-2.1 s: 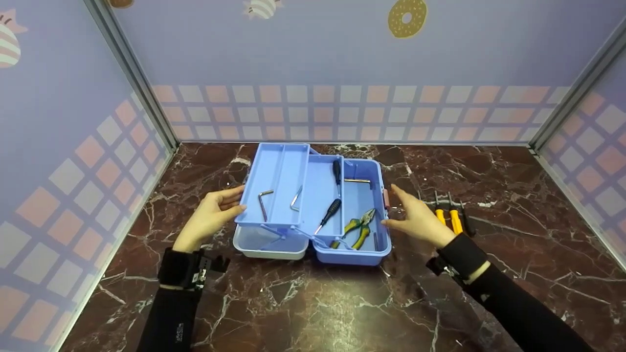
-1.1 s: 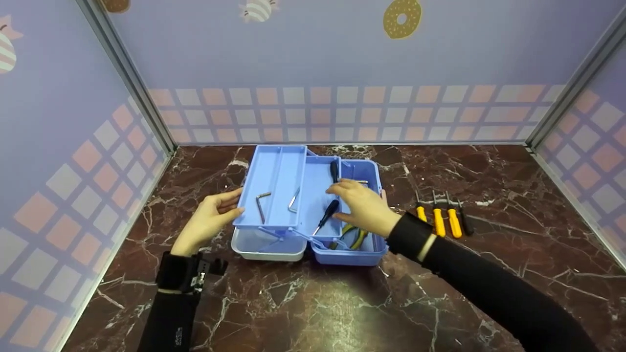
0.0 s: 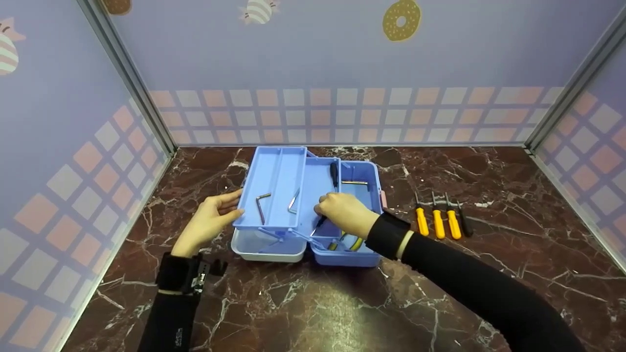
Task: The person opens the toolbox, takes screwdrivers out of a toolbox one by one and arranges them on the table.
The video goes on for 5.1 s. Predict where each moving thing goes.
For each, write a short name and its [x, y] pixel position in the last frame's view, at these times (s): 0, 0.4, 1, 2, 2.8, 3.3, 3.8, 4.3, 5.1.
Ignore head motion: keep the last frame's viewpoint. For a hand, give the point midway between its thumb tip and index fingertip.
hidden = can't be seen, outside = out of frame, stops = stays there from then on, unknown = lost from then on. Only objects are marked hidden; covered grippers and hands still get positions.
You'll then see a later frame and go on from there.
black-handled screwdriver: [323, 219] [329, 209] [358, 192] [405, 185] [455, 194] [477, 210] [476, 217] [476, 221] [477, 223]
right hand: [322, 210] [331, 196] [359, 186] [403, 189] [450, 196] [470, 206] [472, 217] [473, 218] [463, 195]

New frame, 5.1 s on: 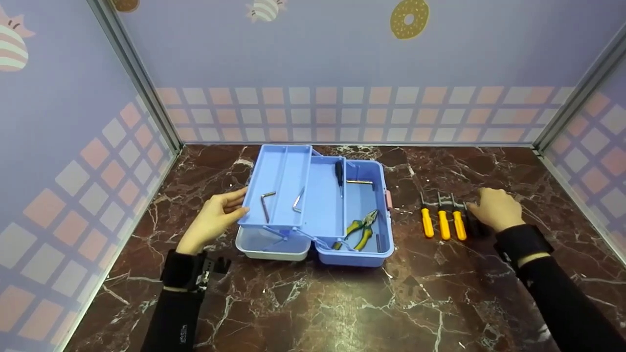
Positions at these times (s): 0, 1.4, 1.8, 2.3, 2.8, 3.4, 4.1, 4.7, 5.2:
black-handled screwdriver: [339, 174] [339, 174] [339, 174] [339, 174] [338, 177] [332, 183] [325, 191] [326, 187] [341, 169]
right hand: [469, 196] [361, 171] [339, 170] [332, 171] [336, 169] [333, 171] [327, 178] [325, 175] [345, 162]

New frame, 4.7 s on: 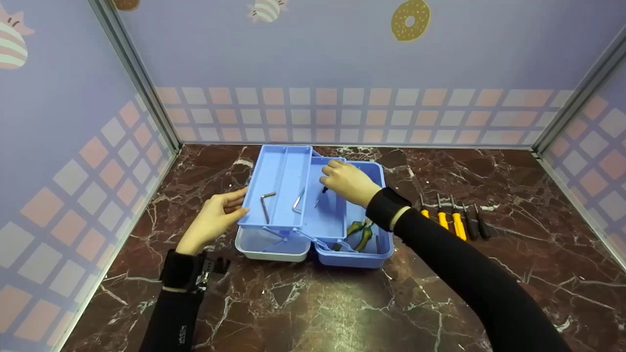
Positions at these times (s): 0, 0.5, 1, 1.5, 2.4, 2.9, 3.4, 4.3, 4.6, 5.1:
black-handled screwdriver: [326, 188] [341, 170] [380, 169] [407, 175] [479, 200] [497, 216] [496, 223] stops
right hand: [326, 176] [346, 163] [372, 167] [403, 176] [473, 199] [490, 211] [492, 215] [489, 214] [472, 194] [410, 183]

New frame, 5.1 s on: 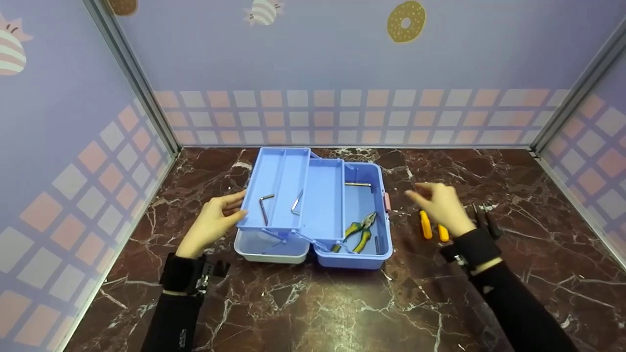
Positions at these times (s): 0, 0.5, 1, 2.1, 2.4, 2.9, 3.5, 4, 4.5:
left hand: [243, 197] [244, 197] [244, 197] [242, 217] [246, 229] [242, 223] [241, 201] [245, 189] [259, 189]
right hand: [408, 184] [382, 192] [384, 194] [396, 204] [394, 197] [379, 200] [384, 198] stops

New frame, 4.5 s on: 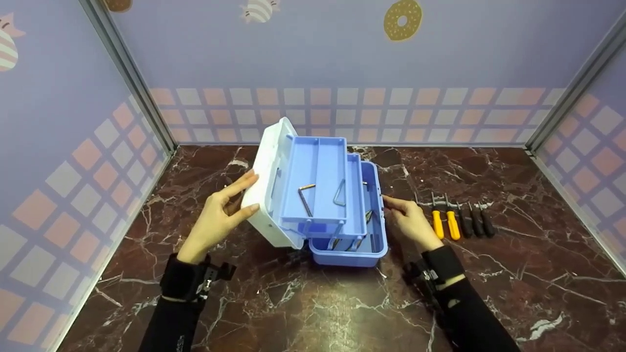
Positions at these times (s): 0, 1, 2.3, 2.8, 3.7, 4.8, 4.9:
blue toolbox with white lid: [327, 202] [336, 201] [347, 204] stops
left hand: [255, 187] [295, 185] [347, 198] [369, 218] stops

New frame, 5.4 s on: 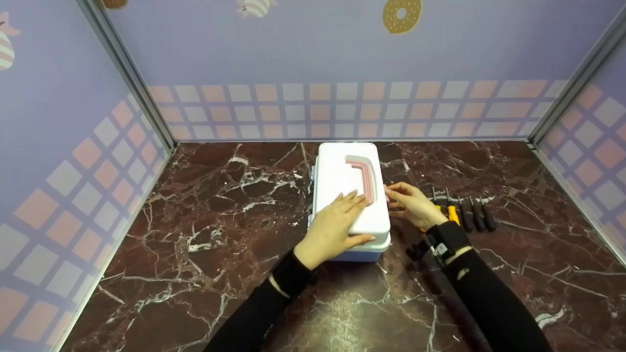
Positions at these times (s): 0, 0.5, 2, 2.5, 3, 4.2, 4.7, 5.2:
blue toolbox with white lid: [350, 201] [350, 201] [349, 201] [343, 199] [337, 193] [324, 191] [319, 187] [313, 184]
right hand: [381, 186] [381, 187] [378, 189] [373, 197] [367, 205] [368, 219] [399, 213] [406, 211]

